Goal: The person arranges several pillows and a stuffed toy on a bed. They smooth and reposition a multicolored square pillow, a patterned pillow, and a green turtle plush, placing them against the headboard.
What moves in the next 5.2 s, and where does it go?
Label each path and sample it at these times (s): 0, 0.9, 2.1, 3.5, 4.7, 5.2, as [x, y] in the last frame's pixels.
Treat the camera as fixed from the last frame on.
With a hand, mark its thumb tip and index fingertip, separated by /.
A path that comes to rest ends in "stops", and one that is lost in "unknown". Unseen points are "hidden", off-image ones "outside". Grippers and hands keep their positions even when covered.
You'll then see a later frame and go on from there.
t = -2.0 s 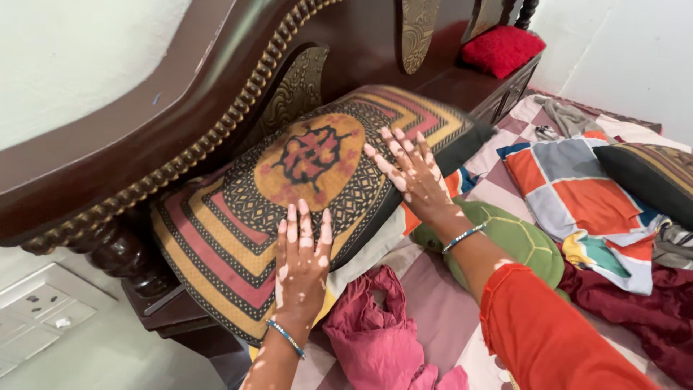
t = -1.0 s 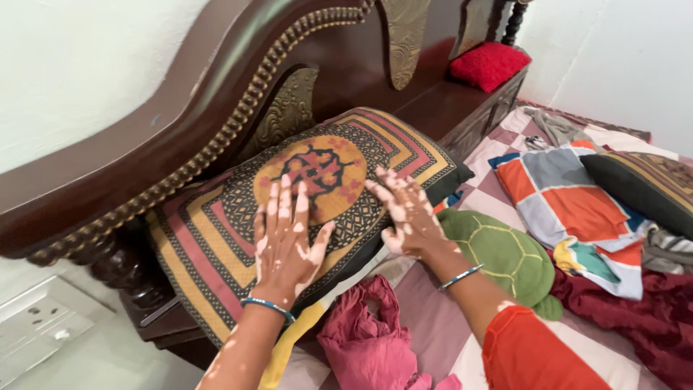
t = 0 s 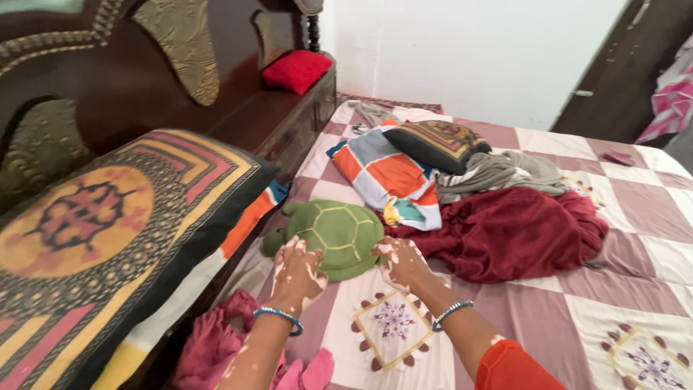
multicolored checkered pillow: [381, 175] [381, 175] [388, 178] [442, 316] [427, 303] [427, 303]
green turtle plush: [330, 235] [330, 235] [330, 235] [330, 235] [323, 309] [279, 344]
left hand: [324, 277]/[321, 255] [388, 253]/[388, 246] [397, 259]/[397, 252] outside [350, 369]/[364, 350] [349, 309]/[357, 296]
right hand: [387, 265]/[375, 256] [413, 254]/[411, 243] [404, 227]/[411, 231] outside [362, 363]/[367, 357] [334, 351]/[325, 348]

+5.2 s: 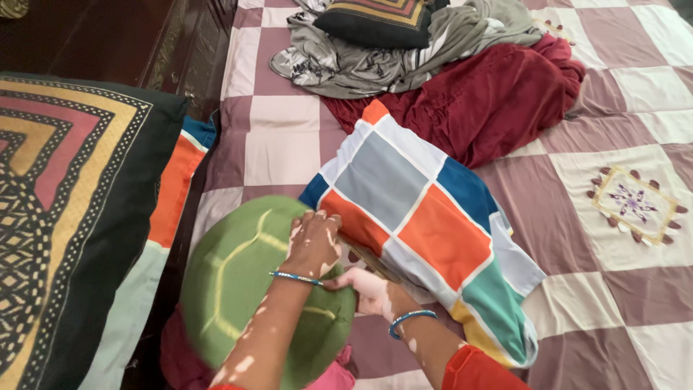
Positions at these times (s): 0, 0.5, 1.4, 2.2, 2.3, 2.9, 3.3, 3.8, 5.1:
multicolored checkered pillow: [417, 217] [417, 217] [400, 200] [384, 216] [383, 217] [420, 187] [421, 241] [407, 227] [407, 227]
green turtle plush: [269, 295] [262, 316] [253, 299] stops
left hand: [333, 239]/[337, 223] [349, 288]/[350, 279] [388, 260]/[393, 264] [334, 271]/[326, 279] [337, 267]/[336, 275] [292, 166]/[314, 161] [327, 214]/[341, 209] [376, 238]/[363, 241] [322, 190]/[315, 180]
right hand: [329, 283]/[318, 281] [378, 283]/[375, 275] [471, 241]/[475, 235] [466, 214]/[468, 203] [454, 213]/[461, 215] [575, 112]/[570, 127] [528, 153]/[552, 158] [464, 226]/[465, 223] [456, 165]/[462, 146]

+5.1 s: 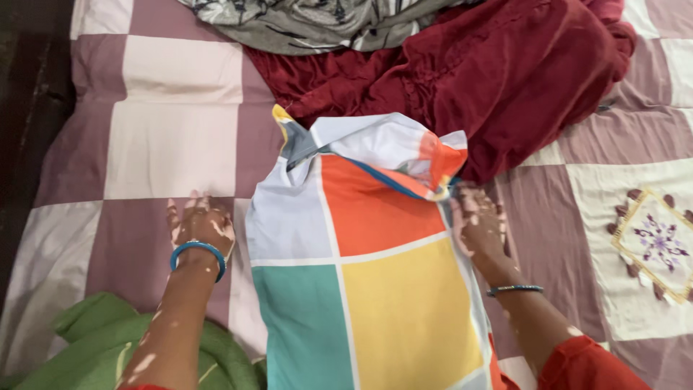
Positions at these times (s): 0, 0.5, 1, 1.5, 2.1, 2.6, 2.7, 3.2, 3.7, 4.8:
multicolored checkered pillow: [363, 260] [363, 260] [363, 260] [350, 258] [350, 247] [356, 254] stops
left hand: [238, 219]/[231, 201] [367, 302]/[355, 262] [371, 352]/[353, 311] [275, 335]/[248, 324] [228, 316]/[217, 325] [272, 363]/[265, 349] [299, 345]/[292, 342] [343, 286]/[307, 303] [322, 259]/[317, 278] [248, 203]/[245, 201]
right hand: [429, 207]/[441, 179] [379, 287]/[397, 249] [412, 347]/[423, 320] [484, 353]/[487, 337] [539, 323]/[516, 310] [510, 359]/[520, 356] [487, 349]/[494, 344] [409, 313]/[419, 306] [393, 261]/[405, 267] [450, 200]/[455, 202]

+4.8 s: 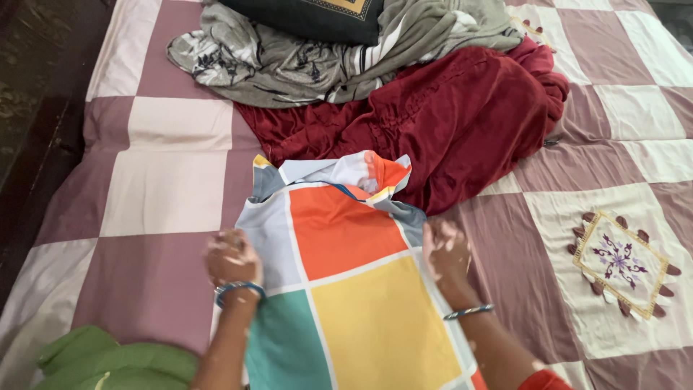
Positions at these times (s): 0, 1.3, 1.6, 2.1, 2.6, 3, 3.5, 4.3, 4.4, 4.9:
multicolored checkered pillow: [346, 282] [341, 249] [346, 285] [362, 308] [356, 313] [356, 313] [356, 313] [354, 316] [353, 324] [354, 277]
left hand: [242, 236]/[239, 235] [192, 149]/[189, 154] [204, 233]/[202, 221] [234, 352]/[246, 350] [251, 316]/[250, 299] [343, 284]/[336, 251] [340, 259]/[294, 231] [291, 318]/[254, 303] [288, 329]/[254, 305] [263, 312]/[278, 272]
right hand: [424, 224]/[429, 226] [447, 117]/[445, 117] [463, 183]/[460, 174] [491, 291]/[474, 281] [454, 289]/[439, 277] [350, 286]/[346, 252] [391, 239]/[421, 218] [410, 293]/[416, 298] [405, 305]/[411, 300] [274, 370]/[271, 310]

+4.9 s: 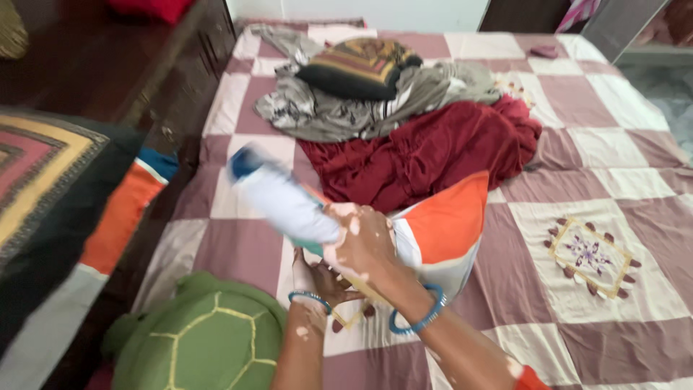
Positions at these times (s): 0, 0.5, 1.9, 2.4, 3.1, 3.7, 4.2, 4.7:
multicolored checkered pillow: [368, 233] [288, 217] outside outside outside outside outside outside
left hand: [312, 235]/[318, 222] [271, 197]/[289, 164] outside outside outside outside outside outside
right hand: [327, 236]/[326, 207] [397, 280]/[394, 258] [89, 195]/[79, 191] [31, 187]/[22, 183] outside outside outside [0, 210]/outside

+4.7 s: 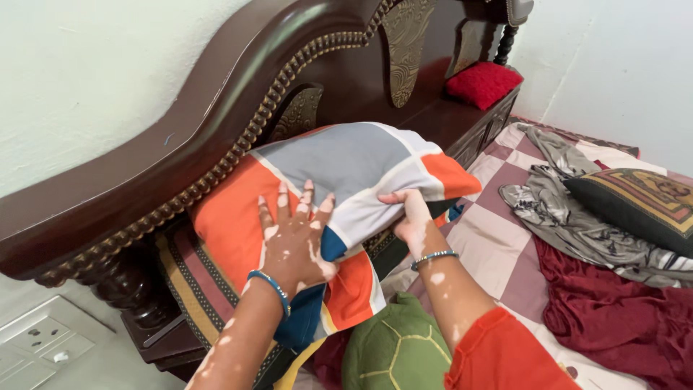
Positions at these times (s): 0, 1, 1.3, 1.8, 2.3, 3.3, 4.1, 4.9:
green turtle plush: [401, 352] [401, 352] [401, 352] [401, 352] [401, 352] [464, 389] outside outside
left hand: [330, 267]/[329, 196] [321, 168]/[301, 147] [324, 167]/[304, 150] [329, 170]/[308, 147] [349, 183]/[338, 161] [446, 362]/[442, 358] [598, 304]/[590, 272] outside
right hand: [385, 197]/[379, 186] [328, 158]/[346, 138] [330, 158]/[348, 141] [342, 164]/[358, 139] [435, 209]/[439, 198] [490, 347]/[492, 333] outside/[689, 293] outside

